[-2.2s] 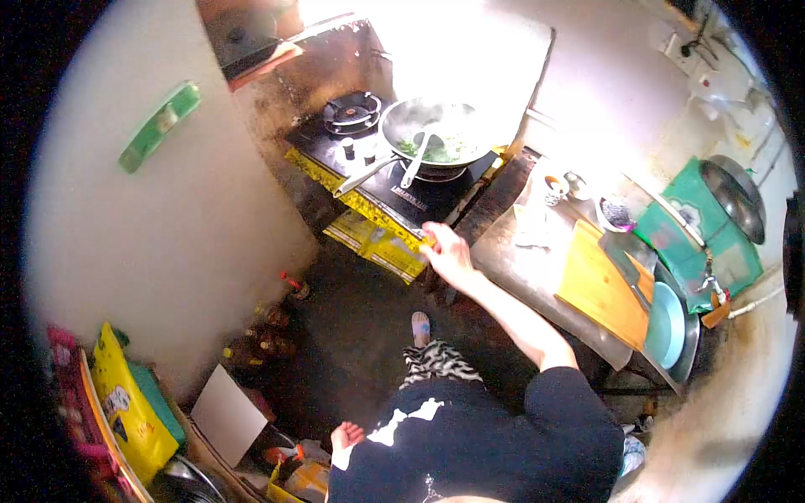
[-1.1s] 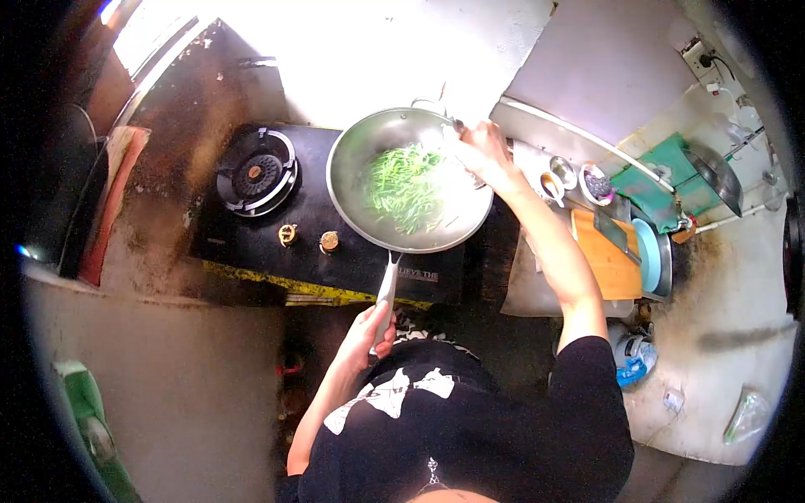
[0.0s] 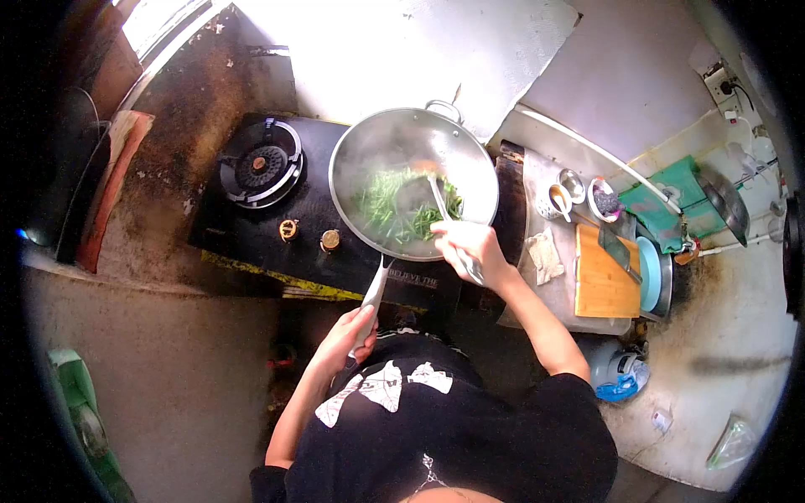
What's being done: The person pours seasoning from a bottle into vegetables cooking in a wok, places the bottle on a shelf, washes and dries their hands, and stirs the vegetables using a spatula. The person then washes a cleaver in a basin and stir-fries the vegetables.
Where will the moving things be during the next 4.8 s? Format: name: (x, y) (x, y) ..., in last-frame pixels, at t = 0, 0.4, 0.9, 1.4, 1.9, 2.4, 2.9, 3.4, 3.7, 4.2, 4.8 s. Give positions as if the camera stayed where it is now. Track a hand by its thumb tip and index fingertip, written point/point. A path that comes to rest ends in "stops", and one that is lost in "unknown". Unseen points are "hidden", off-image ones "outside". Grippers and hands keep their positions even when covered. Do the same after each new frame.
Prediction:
metal spatula: (436, 195) (394, 188) (445, 178) (439, 189) (463, 166) (484, 221) (452, 187) (462, 186) (452, 206) (425, 208) (489, 203)
right hand: (443, 240)/(451, 243) (407, 243)/(417, 240) (448, 220)/(447, 216) (467, 229)/(463, 231) (466, 200)/(465, 200) (502, 269)/(504, 265) (471, 221)/(470, 229) (465, 220)/(465, 220) (470, 242)/(467, 245) (463, 218)/(449, 219) (533, 218)/(538, 230)

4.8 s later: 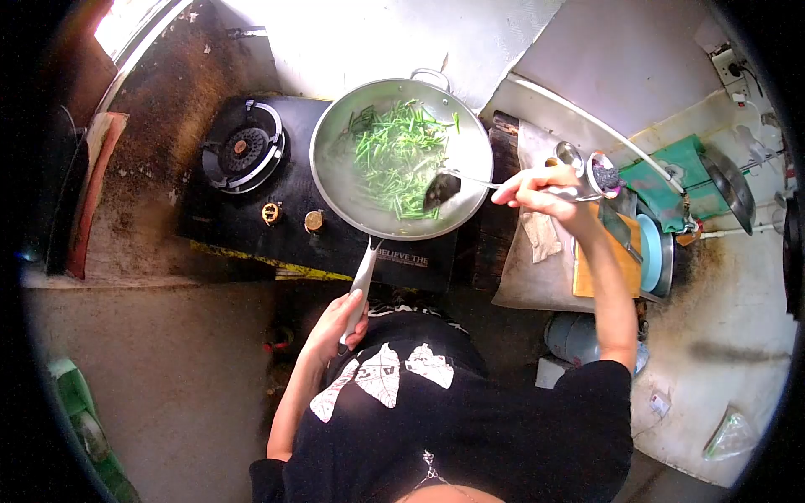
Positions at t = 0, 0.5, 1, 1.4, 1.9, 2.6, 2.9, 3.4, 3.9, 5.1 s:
metal spatula: (472, 181) (456, 188) (380, 133) (414, 162) (397, 126) (436, 132) (397, 184) (429, 149) (405, 115) (422, 112)
right hand: (521, 197)/(528, 210) (495, 180)/(492, 192) (409, 167)/(403, 171) (424, 194)/(419, 189) (420, 143)/(409, 141) (426, 170)/(422, 159) (390, 228)/(394, 225) (420, 171)/(420, 178) (394, 128)/(401, 131) (415, 137)/(417, 133)

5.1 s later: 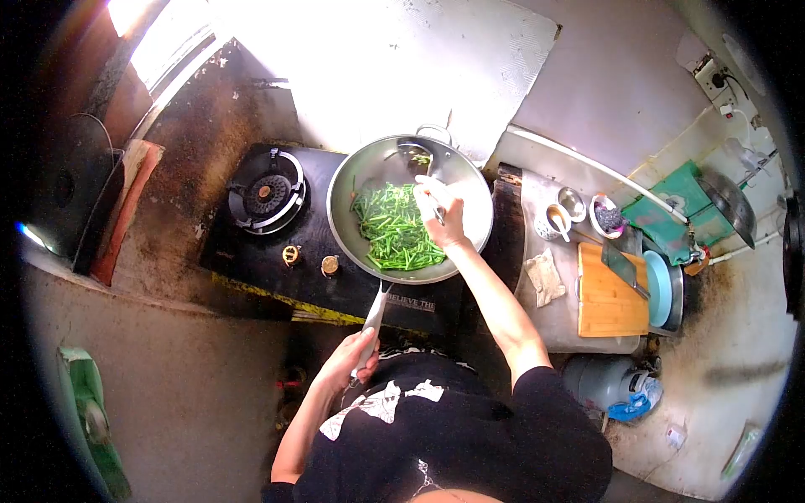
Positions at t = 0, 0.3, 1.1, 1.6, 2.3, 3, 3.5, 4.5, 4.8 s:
metal spatula: (424, 170) (421, 165) (446, 228) (459, 201) (475, 212) (415, 219) (388, 183) (429, 182) (442, 203)
right hand: (418, 192)/(420, 188) (401, 177)/(404, 181) (479, 271)/(480, 276) (470, 232)/(467, 235) (496, 248)/(498, 253) (418, 195)/(420, 206) (394, 144)/(396, 158) (432, 147)/(438, 158) (463, 183)/(468, 190)

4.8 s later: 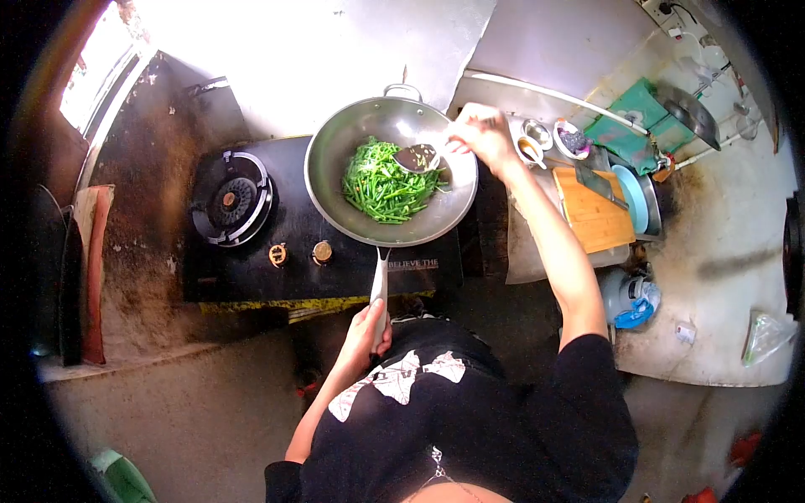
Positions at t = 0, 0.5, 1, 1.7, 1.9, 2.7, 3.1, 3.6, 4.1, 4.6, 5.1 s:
metal spatula: (430, 153) (405, 180) (396, 148) (373, 166) (415, 162) (381, 133) (388, 154) (415, 189) (405, 212) stops
left hand: (379, 299)/(385, 321) (377, 299)/(382, 320) (376, 300)/(383, 320) (376, 300)/(382, 320) (376, 299)/(383, 320) (377, 299)/(384, 320) (377, 299)/(383, 318) (377, 300)/(382, 320) (368, 295)/(372, 309) (524, 357)/(522, 347) (564, 311)/(557, 311)
right hand: (448, 128)/(453, 135) (421, 167)/(420, 177) (384, 101)/(386, 112) (352, 130)/(364, 135) (367, 138)/(377, 138) (381, 163)/(377, 160) (412, 205)/(413, 199) (433, 235)/(431, 230) (460, 313)/(476, 292) (497, 423)/(497, 420) (545, 409)/(542, 407)

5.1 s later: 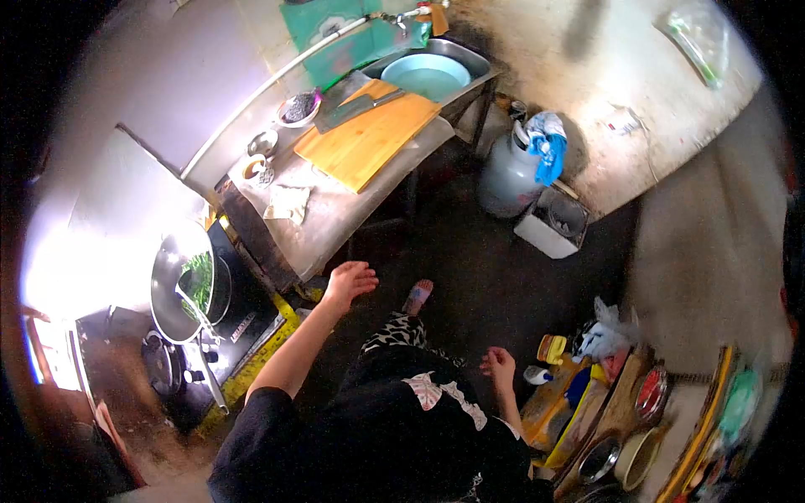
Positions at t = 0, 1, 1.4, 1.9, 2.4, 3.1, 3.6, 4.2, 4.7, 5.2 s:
steel cleaver: (347, 112) (342, 113) (351, 126) (365, 141) (423, 59) (330, 152) (413, 66) (356, 142) (400, 111) (427, 59)
left hand: (363, 262)/(368, 265) (355, 189)/(354, 194) (356, 187)/(355, 193) (351, 199)/(349, 202) (354, 197)/(352, 202) (359, 212)/(358, 215) (359, 206)/(357, 209) (367, 209)/(366, 212) (374, 208)/(373, 211) (380, 206)/(379, 209)
right hand: (489, 350)/(487, 349) (383, 100)/(364, 97) (385, 112)/(395, 113) (395, 133)/(402, 135) (441, 68)/(445, 71) (353, 148)/(360, 149) (425, 78)/(428, 81) (391, 133)/(399, 136) (428, 109)/(437, 112) (446, 69)/(449, 73)

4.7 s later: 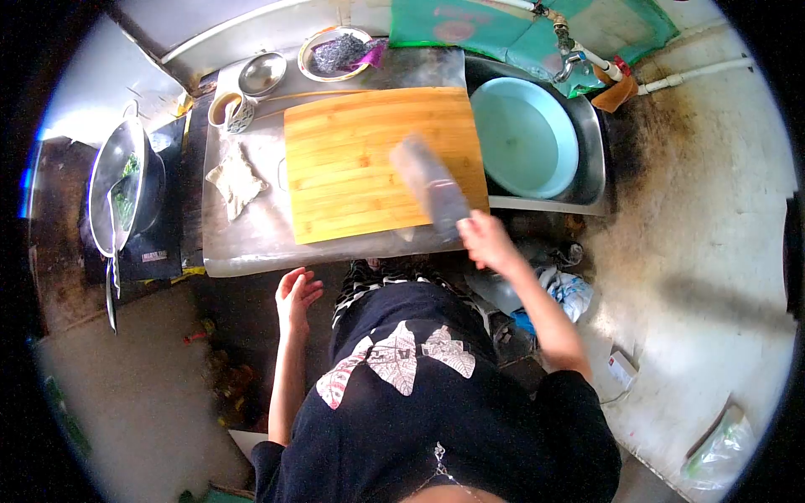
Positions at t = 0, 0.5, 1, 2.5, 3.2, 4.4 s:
steel cleaver: (429, 186) (544, 139) (367, 226) (496, 131) (561, 145) (568, 145)
left hand: (301, 275)/(303, 269) (306, 281)/(309, 274) (307, 274)/(310, 268) (302, 281)/(305, 276) (516, 162)/(513, 164) (516, 136)/(513, 113)
right hand: (459, 222)/(466, 233) (549, 173)/(547, 180) (417, 254)/(427, 258) (504, 165)/(506, 171) (570, 166)/(566, 175) (575, 177)/(574, 184)

